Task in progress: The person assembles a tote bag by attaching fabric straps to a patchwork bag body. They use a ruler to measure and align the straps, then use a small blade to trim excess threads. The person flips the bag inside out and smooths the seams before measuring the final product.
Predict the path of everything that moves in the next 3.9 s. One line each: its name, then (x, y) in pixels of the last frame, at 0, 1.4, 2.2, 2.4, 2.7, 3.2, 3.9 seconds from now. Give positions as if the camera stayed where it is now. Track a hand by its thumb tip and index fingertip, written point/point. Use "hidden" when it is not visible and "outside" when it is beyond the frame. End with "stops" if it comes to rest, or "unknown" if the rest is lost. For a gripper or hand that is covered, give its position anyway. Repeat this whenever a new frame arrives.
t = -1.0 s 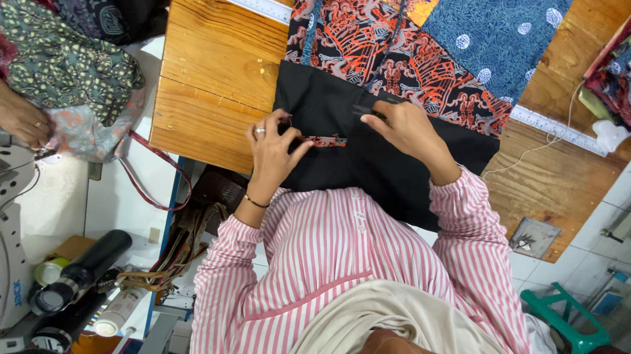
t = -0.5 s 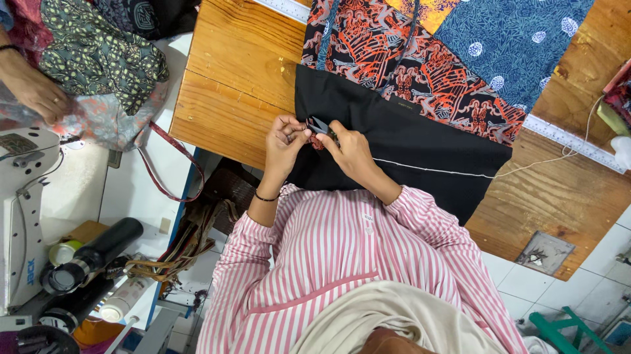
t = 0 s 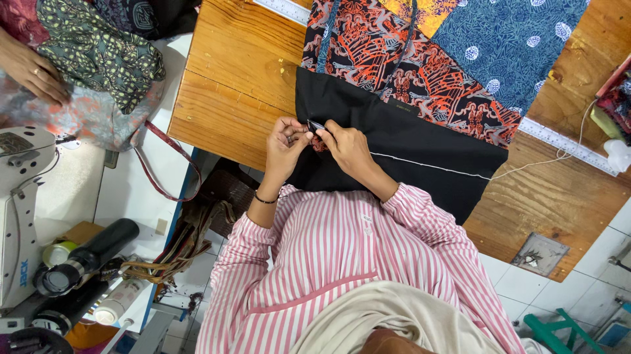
patchwork tote bag with black lining: (416, 101) (423, 74) (423, 61) (428, 68) (428, 70) (427, 74) (416, 92)
thread snips on a white string: (317, 128) (389, 98) (368, 80) (332, 64) (328, 64) (328, 66) (605, 221)
left hand: (310, 134)/(300, 126) (318, 48)/(309, 47) (308, 36)/(313, 44) (311, 45)/(315, 54) (314, 47)/(318, 54) (310, 45)/(313, 54) (293, 90)/(299, 76)
right hand: (318, 131)/(329, 135) (383, 88)/(387, 102) (362, 84)/(375, 88) (331, 77)/(347, 75) (327, 76)/(344, 78) (328, 78)/(344, 81) (605, 198)/(610, 193)

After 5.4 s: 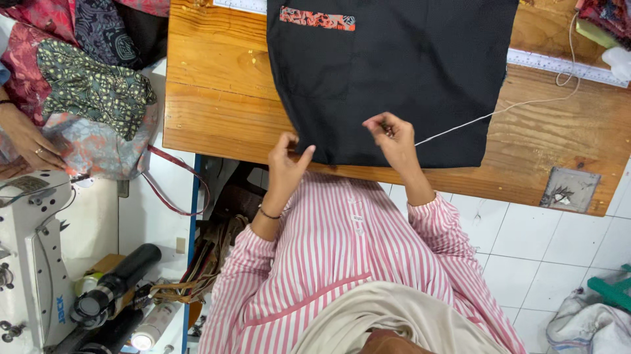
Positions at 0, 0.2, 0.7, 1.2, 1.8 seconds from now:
patchwork tote bag with black lining: (389, 67) (397, 63) (386, 54) (359, 47) (318, 41)
thread snips on a white string: (388, 132) (357, 140) (372, 116) (566, 141) (486, 154)
left hand: (312, 146)/(298, 143) (339, 142)/(329, 123) (334, 111)/(335, 71) (231, 138)/(234, 127) (370, 137)/(384, 114)
right hand: (367, 124)/(365, 123) (337, 146)/(346, 138) (352, 116)/(362, 108) (562, 126)/(571, 125) (444, 120)/(446, 121)

